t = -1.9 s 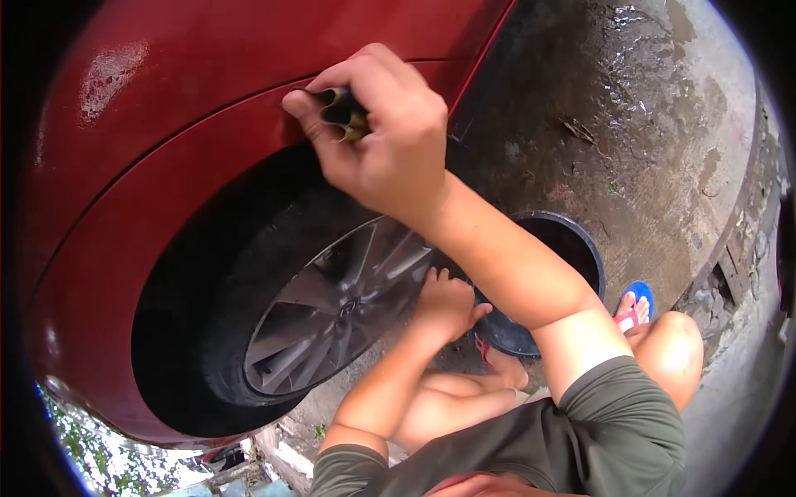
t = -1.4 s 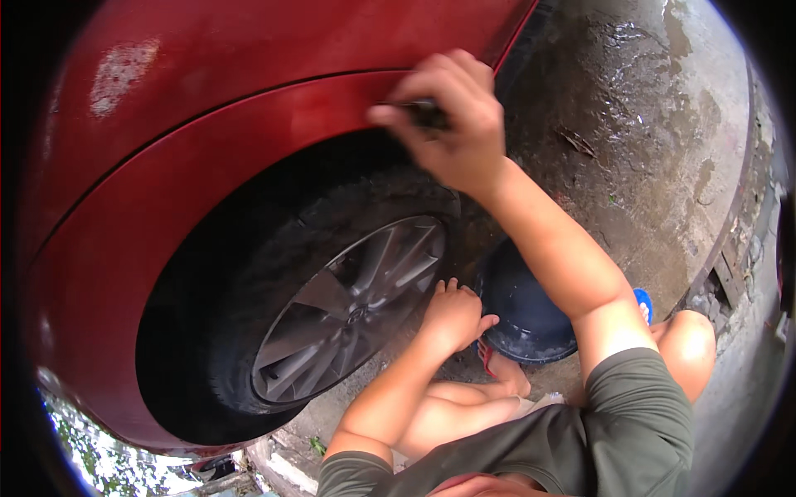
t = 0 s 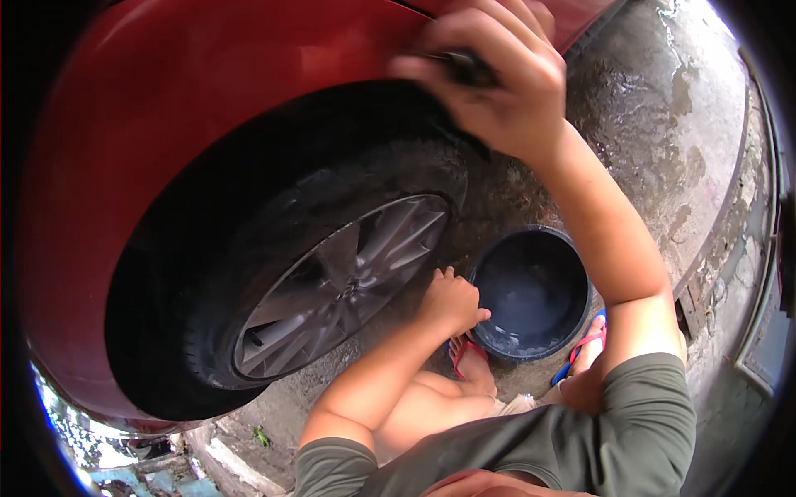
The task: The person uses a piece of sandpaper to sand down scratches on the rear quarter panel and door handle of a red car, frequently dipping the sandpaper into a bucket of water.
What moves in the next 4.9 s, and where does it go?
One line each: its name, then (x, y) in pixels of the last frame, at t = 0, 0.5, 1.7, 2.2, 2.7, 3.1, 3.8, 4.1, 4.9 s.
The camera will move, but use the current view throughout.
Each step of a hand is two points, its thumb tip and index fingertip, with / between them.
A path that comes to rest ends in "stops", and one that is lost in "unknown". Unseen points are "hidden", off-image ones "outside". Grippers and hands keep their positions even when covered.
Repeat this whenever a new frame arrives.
folded black and yellow sandpaper: (463, 68) (398, 74) (444, 56) (417, 28) (309, 44) (347, 7) outside outside outside
right hand: (421, 65)/(455, 48) (357, 62)/(395, 42) (377, 106)/(399, 72) (333, 36)/(351, 2) (259, 52)/(277, 24) (302, 20)/outside (273, 9)/outside outside outside

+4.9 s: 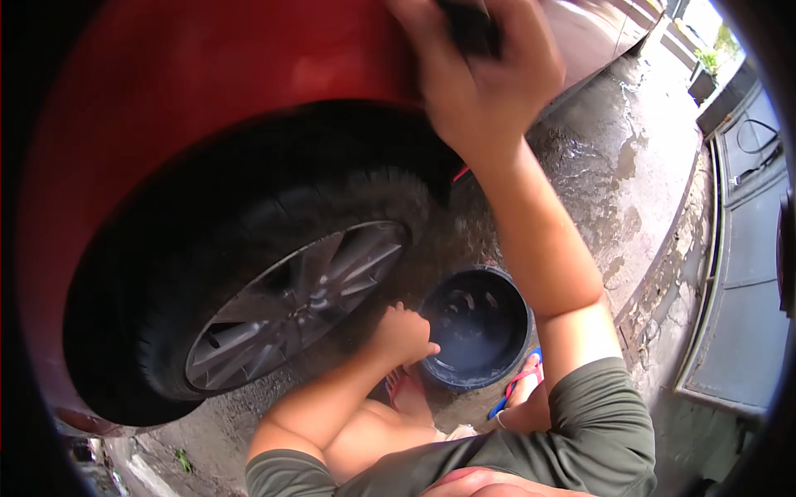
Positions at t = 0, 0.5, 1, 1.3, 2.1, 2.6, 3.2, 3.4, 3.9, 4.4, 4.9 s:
folded black and yellow sandpaper: (470, 27) (461, 43) (468, 75) (507, 132) (496, 125) (482, 134) (486, 114) (457, 96) (488, 144) (477, 126) (473, 129)
left hand: (438, 350)/(412, 340) (439, 350)/(408, 339) (432, 355)/(405, 329) (428, 353)/(401, 321) (427, 354)/(400, 315) (430, 355)/(402, 317) (429, 354)/(401, 319) (428, 354)/(400, 321) (431, 351)/(401, 322) (434, 348)/(401, 326) (435, 345)/(402, 329)
right hand: outside outside/(398, 7) (399, 39)/(438, 59) (459, 95)/(477, 108) (453, 105)/(479, 109) (460, 126)/(493, 112) (437, 96)/(467, 90) (437, 90)/(465, 79) (463, 137)/(490, 117) (461, 121)/(485, 107) (456, 122)/(493, 112)

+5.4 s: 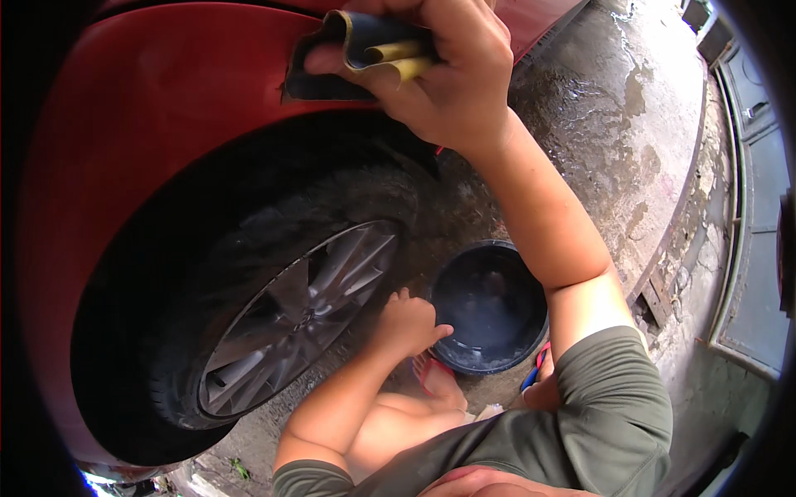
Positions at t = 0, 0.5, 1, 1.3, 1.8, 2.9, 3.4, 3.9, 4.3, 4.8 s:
folded black and yellow sandpaper: (361, 56) (435, 83) (380, 33) (219, 135) (180, 133) (64, 135) hidden (340, 73) hidden (257, 86)
left hand: (453, 331)/(419, 321) (449, 332)/(417, 317) (452, 332)/(418, 319) (454, 332)/(421, 321) (446, 331)/(437, 305) (433, 332)/(428, 308) (420, 336)/(421, 312) (435, 338)/(415, 308) (432, 332)/(421, 306) (429, 323)/(421, 298)
right hand: (355, 62)/(391, 26) (395, 71)/(420, 46) (369, 39)/(398, 18) (243, 91)/(254, 71) (249, 111)/(268, 93) (161, 82)/(176, 57) (145, 98)/(161, 66) (343, 70)/(372, 68) (125, 132)/(131, 100) (294, 70)/(322, 62)

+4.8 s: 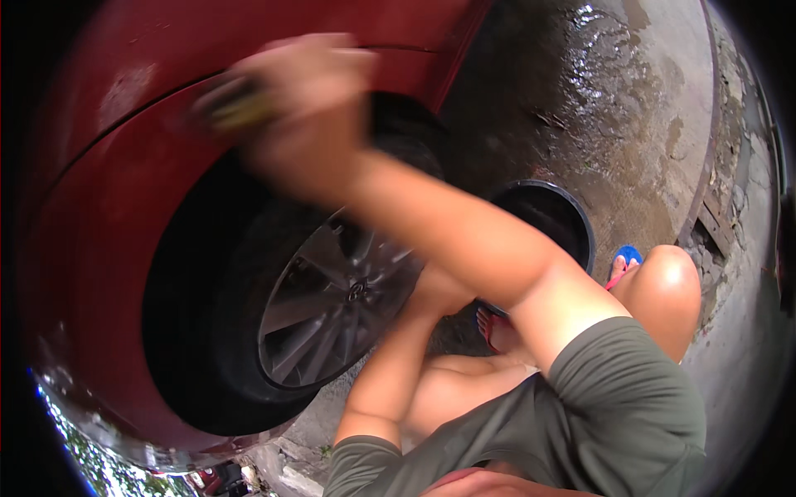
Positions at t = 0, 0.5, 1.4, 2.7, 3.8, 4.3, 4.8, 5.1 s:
folded black and yellow sandpaper: (234, 106) (465, 74) (501, 65) (505, 245) (148, 51) (97, 97) (68, 247) (100, 247)
left hand: (481, 276)/(470, 253) (255, 152)/(103, 144) (543, 213)/(534, 217) (343, 179)/(270, 125) (515, 196)/(486, 186) (524, 191)/(493, 163) (533, 114)/(488, 78) (485, 100)/(457, 80)
right hand: (257, 84)/(273, 71) (469, 65)/(475, 65) (510, 57)/(516, 50) (515, 251)/(501, 257) (132, 92)/(118, 66) (81, 128)/(75, 104) (72, 226)/(43, 245) (100, 224)/(68, 239)

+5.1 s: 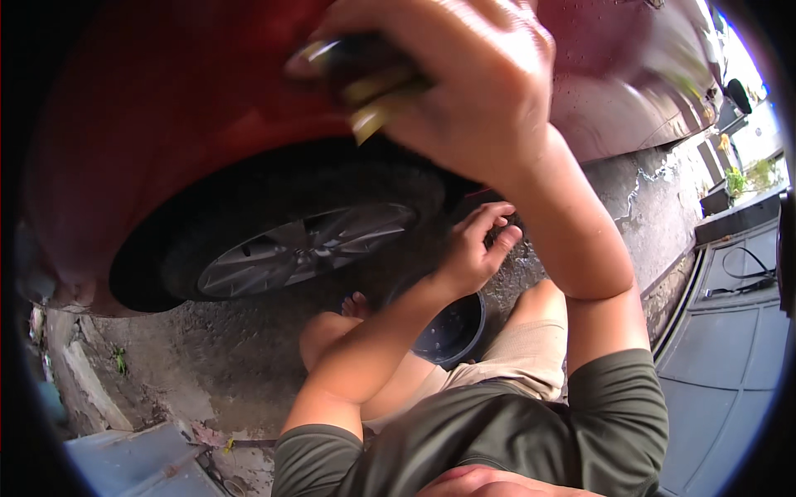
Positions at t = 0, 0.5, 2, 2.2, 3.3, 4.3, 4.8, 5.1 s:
folded black and yellow sandpaper: (367, 81) (470, 211) (527, 39) (486, 42) (513, 58) (514, 76) outside outside
left hand: (512, 236)/(507, 213) (458, 219)/(450, 208) (515, 225)/(510, 211) (513, 232)/(510, 218) (500, 255)/(499, 241) (497, 251)/(493, 239) (505, 245)/(501, 231) (507, 246)/(502, 230)
right hand: (371, 61)/(379, 36) (457, 208)/(462, 193) (453, 15)/(473, 4) (443, 34)/(471, 28) (434, 11)/(475, 3) (461, 23)/(482, 19) outside outside

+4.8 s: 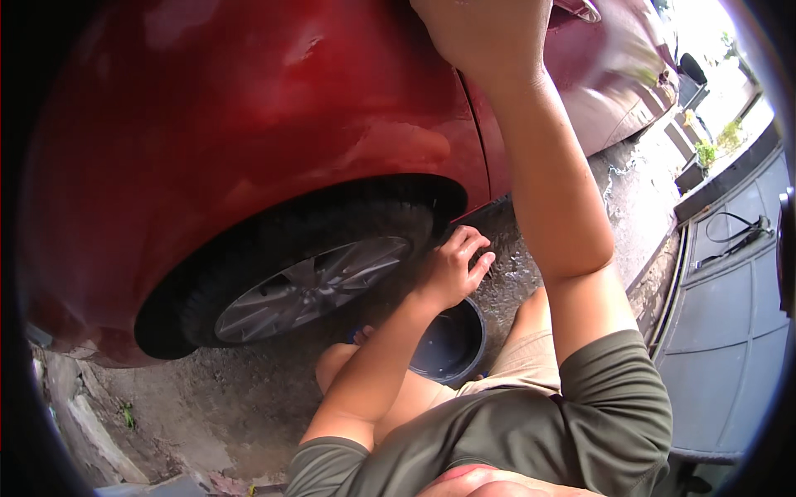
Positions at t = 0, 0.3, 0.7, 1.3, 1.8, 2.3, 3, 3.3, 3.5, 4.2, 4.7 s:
folded black and yellow sandpaper: (458, 49) (447, 7) outside outside outside (352, 33) (426, 239) (437, 271) (446, 160) outside outside
left hand: (489, 260)/(483, 248) (490, 260)/(484, 247) (492, 261)/(485, 250) (498, 265)/(491, 252) (499, 268)/(493, 255) (500, 265)/(492, 252) (447, 311)/(428, 312) (422, 321)/(408, 323) (441, 332)/(424, 329) (447, 325)/(432, 315) (451, 330)/(437, 317)
right hand: (415, 12)/(431, 13) (390, 17)/(411, 9) outside outside (351, 8)/outside (322, 55)/(325, 38) (444, 339)/(441, 335) (438, 272)/(437, 263) (415, 156)/(427, 145) outside outside

